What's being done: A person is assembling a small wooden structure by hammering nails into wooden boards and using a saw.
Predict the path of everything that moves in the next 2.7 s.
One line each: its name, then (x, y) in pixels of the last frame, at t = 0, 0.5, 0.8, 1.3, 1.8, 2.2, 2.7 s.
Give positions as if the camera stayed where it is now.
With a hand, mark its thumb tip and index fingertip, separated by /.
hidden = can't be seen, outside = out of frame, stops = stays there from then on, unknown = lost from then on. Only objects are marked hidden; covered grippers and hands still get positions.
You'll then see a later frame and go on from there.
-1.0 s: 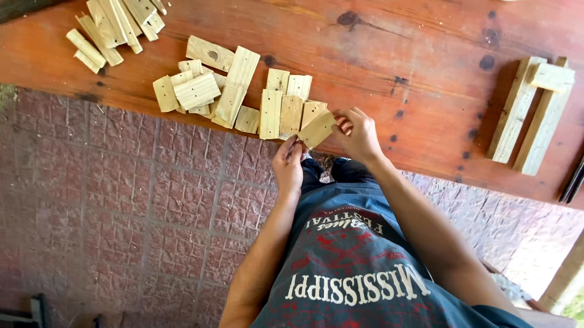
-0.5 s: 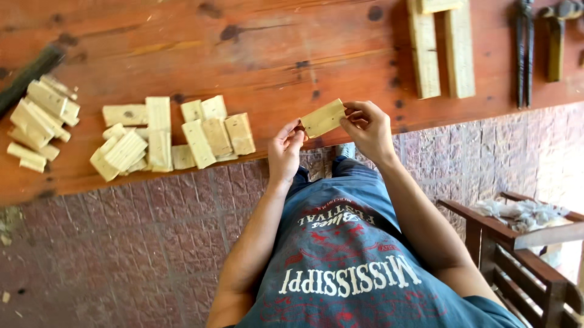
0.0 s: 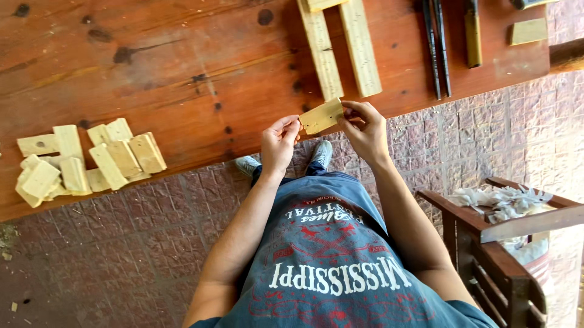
small rectangular wooden slat: (321, 117) (353, 73) (347, 37) (340, 14) (339, 12) (342, 11) (341, 19)
left hand: (296, 122)/(298, 116) (331, 80)/(329, 74) (328, 47)/(325, 46) (333, 27)/(323, 24) (327, 31)/(323, 23) (327, 20)/(317, 9) (330, 30)/(321, 17)
right hand: (339, 119)/(344, 103) (375, 71)/(378, 57) (371, 36)/(372, 31) (357, 16)/(361, 10) (358, 20)/(362, 11) (356, 15)/(364, 9) (359, 22)/(361, 13)

